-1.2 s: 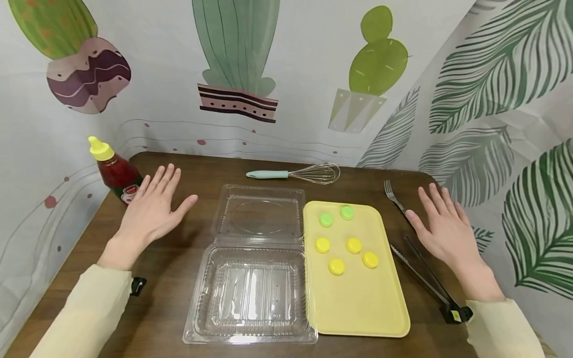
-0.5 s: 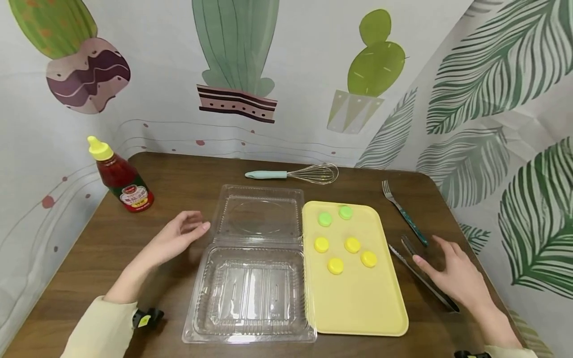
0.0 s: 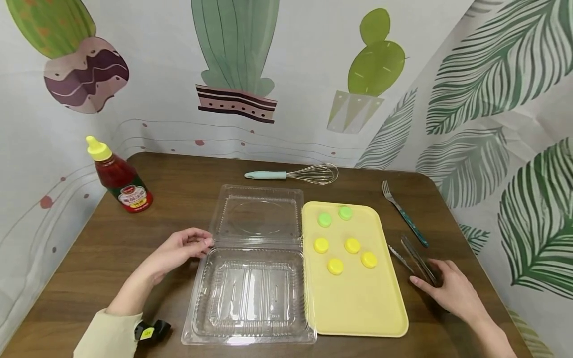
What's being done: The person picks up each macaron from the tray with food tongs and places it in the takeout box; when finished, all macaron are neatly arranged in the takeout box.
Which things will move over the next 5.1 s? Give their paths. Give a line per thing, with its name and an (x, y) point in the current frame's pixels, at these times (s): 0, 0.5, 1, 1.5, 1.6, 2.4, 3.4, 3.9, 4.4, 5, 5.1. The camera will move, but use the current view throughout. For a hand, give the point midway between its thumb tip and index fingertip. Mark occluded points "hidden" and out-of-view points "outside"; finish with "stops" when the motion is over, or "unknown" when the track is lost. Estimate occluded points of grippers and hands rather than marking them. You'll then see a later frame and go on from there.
metal food tongs: (421, 268) (420, 268) (420, 267) (422, 256) (421, 254) (399, 223) (368, 220) (369, 220) (368, 221) (367, 217) (365, 215)
right hand: (423, 271) (422, 273) (424, 272) (426, 262) (426, 259) (402, 229) (374, 225) (373, 226) (373, 226) (371, 222) (369, 220)

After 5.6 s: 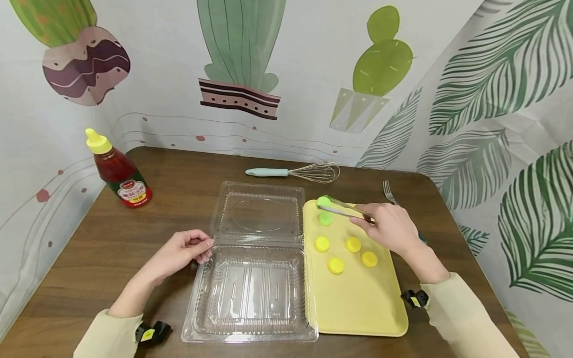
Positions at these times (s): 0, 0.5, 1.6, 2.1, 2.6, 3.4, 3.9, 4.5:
metal food tongs: (349, 211) (328, 213) (279, 244) (266, 261) (256, 269) (256, 270) (256, 271) (266, 262)
green macaron: (324, 203) (302, 206) (251, 243) (238, 264) (230, 272) stops
right hand: (354, 218) (335, 219) (287, 245) (271, 262) (263, 270) (261, 272) (263, 271) (272, 263)

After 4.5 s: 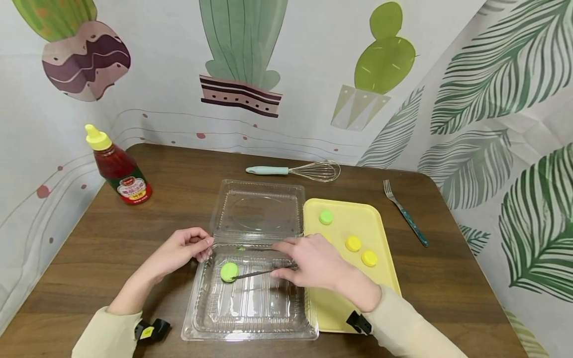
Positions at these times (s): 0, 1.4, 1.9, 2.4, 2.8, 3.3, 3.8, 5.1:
metal food tongs: (266, 261) (349, 231) (377, 242) (394, 258) (399, 265) (399, 267) (399, 267) (395, 257)
yellow macaron: (369, 259) (369, 259) (369, 259) (369, 259) (369, 259) (370, 258) (370, 258) (364, 247)
right hand: (273, 262) (353, 238) (382, 251) (399, 267) (405, 275) (403, 277) (403, 274) (399, 264)

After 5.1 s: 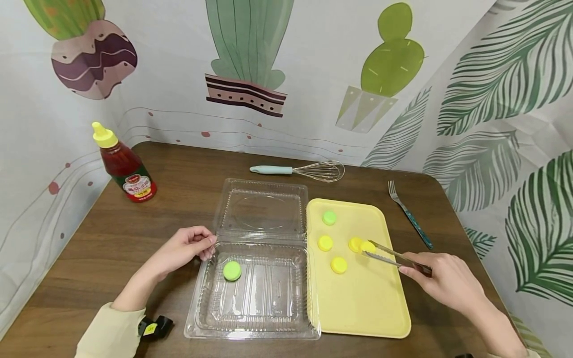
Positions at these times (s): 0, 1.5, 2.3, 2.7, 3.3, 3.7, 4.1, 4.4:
metal food tongs: (399, 259) (322, 243) (280, 268) (267, 277) (255, 289) stops
yellow macaron: (368, 249) (291, 243) (251, 271) (239, 286) (230, 299) stops
right hand: (403, 266) (328, 249) (287, 267) (275, 278) (264, 289) stops

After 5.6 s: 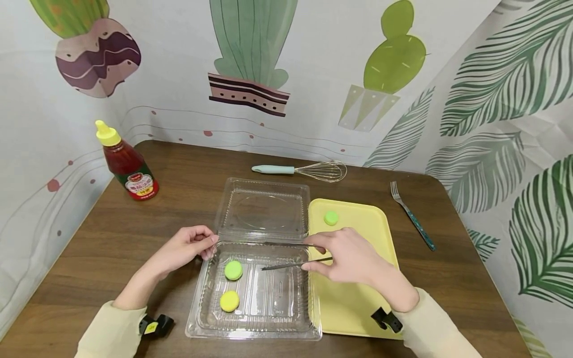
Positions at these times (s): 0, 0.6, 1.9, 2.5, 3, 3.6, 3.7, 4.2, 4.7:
metal food tongs: (298, 255) (334, 239) (381, 246) (384, 250) (385, 251) (385, 252) (385, 251) (384, 248) (376, 240)
yellow macaron: (358, 245) (358, 245) (358, 245) (358, 245) (359, 244) (359, 244) (359, 243) (358, 240) (348, 233)
right hand: (303, 257) (338, 246) (387, 254) (390, 260) (390, 263) (390, 262) (390, 261) (390, 258) (384, 250)

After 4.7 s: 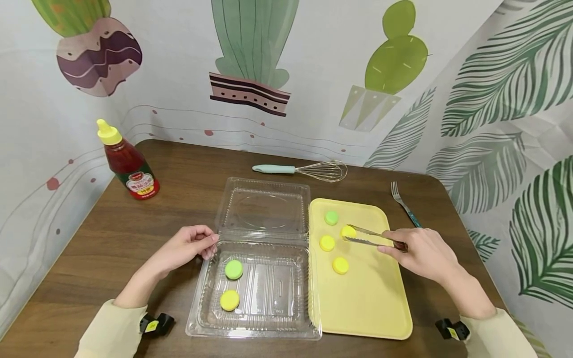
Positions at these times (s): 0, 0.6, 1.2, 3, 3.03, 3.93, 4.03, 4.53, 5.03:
metal food tongs: (376, 240) (351, 237) (318, 243) (282, 264) (282, 264) (282, 263) (283, 263) (287, 259) (309, 245)
yellow macaron: (348, 233) (320, 235) (288, 244) (257, 269) stops
right hand: (384, 250) (357, 243) (324, 249) (288, 265) (289, 266) (289, 265) (289, 265) (292, 259) (315, 249)

